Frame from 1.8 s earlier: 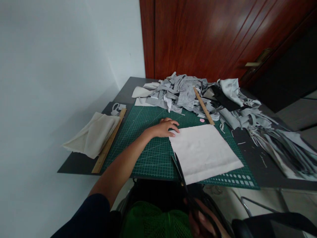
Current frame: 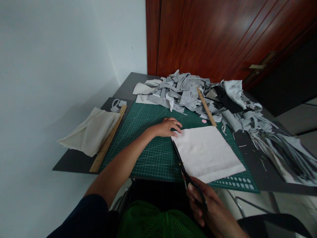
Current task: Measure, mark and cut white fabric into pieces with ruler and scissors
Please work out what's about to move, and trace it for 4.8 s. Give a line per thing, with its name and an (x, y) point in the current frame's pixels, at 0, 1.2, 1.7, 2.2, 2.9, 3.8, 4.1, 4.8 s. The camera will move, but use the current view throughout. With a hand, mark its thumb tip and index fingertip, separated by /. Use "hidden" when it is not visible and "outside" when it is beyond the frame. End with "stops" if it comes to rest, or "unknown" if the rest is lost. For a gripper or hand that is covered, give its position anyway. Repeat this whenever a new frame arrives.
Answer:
black scissors: (183, 171) (187, 177) (185, 172) (182, 164) (183, 165) stops
right hand: (190, 185)/(184, 180) (194, 189)/(188, 187) (192, 182)/(187, 178) (187, 173)/(183, 171) (190, 173)/(184, 173) stops

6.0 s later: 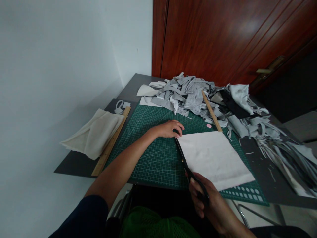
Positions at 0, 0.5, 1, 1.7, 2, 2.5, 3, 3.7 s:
black scissors: (187, 169) (186, 168) (186, 168) (187, 169) (191, 182) (205, 184) (207, 186) (203, 181)
white fabric piece: (213, 159) (213, 159) (213, 159) (213, 159) (213, 160) (200, 150) stops
left hand: (178, 137)/(181, 138) (178, 136)/(180, 137) (178, 136)/(180, 137) (178, 136)/(180, 137) (185, 139)/(186, 135) (172, 123)/(173, 116) (170, 126)/(168, 115) (188, 154)/(193, 141)
right hand: (191, 178)/(187, 176) (191, 177)/(187, 176) (191, 178)/(186, 175) (190, 179)/(186, 175) (203, 196)/(192, 188) (215, 201)/(203, 194) (215, 201)/(206, 197) (213, 200)/(201, 193)

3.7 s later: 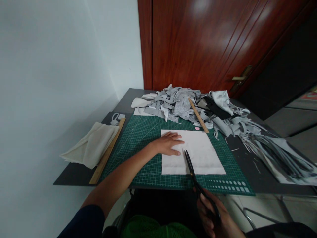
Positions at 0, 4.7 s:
left hand: (179, 156)/(184, 144) (187, 159)/(184, 139)

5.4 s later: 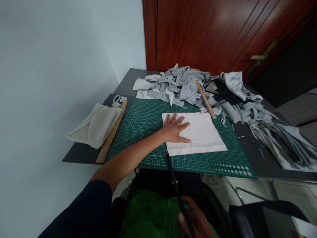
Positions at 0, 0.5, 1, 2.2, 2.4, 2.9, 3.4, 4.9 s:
black scissors: (176, 188) (218, 145) (230, 124) (231, 128) stops
white fabric piece: (192, 133) (192, 133) (192, 133) (187, 131) (186, 130) (191, 137) (191, 133) (187, 137)
left hand: (190, 143)/(189, 124) (187, 141)/(188, 123) (185, 142)/(187, 124) (167, 117)/(166, 114) (167, 111)/(166, 104) (169, 115)/(172, 114) (177, 104)/(175, 119) (176, 118)/(174, 111)
right hand: (178, 212)/(172, 205) (220, 164)/(220, 152) (228, 135)/(231, 128) (207, 152)/(203, 143) (205, 149)/(204, 142) (215, 141)/(216, 148) (183, 139)/(172, 134) (197, 146)/(192, 144)

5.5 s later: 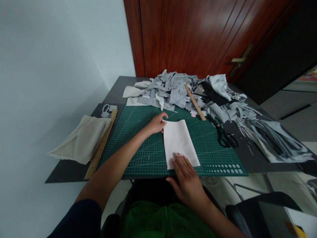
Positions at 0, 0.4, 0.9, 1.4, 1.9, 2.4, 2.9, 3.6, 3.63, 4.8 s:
white fabric piece: (179, 143) (178, 150) (189, 126) (171, 110) (173, 115) (176, 114) (177, 121) (172, 123) stops
left hand: (167, 123)/(169, 118) (165, 132)/(168, 129) (162, 120)/(162, 116) (154, 103)/(147, 106) (159, 105)/(154, 107) (160, 106)/(152, 109) (168, 111)/(159, 115) (178, 118)/(178, 122) stops
right hand: (170, 176)/(170, 159) (174, 177)/(166, 172) (214, 119)/(209, 121) (195, 106)/(192, 109) (201, 105)/(198, 107) (202, 105)/(199, 109) (193, 108)/(191, 112) (179, 121)/(175, 119) stops

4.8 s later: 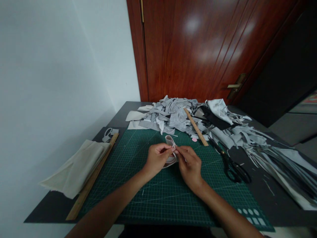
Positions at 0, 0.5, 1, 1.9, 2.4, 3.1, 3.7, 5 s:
white fabric piece: (171, 152) (170, 150) (171, 167) (187, 154) (183, 155) (179, 151) (176, 151) (174, 160)
left hand: (176, 148)/(175, 151) (174, 148)/(176, 147) (173, 150)/(177, 153) (189, 170)/(186, 174) (163, 143)/(177, 144) (178, 153)/(175, 144) (166, 141)/(166, 142) (175, 154)/(175, 147)
right hand: (178, 152)/(172, 147) (175, 155)/(168, 145) (172, 157)/(172, 145) (198, 142)/(196, 143) (194, 138)/(192, 139) (192, 141)/(190, 144) (187, 144)/(186, 139) (183, 152)/(178, 151)

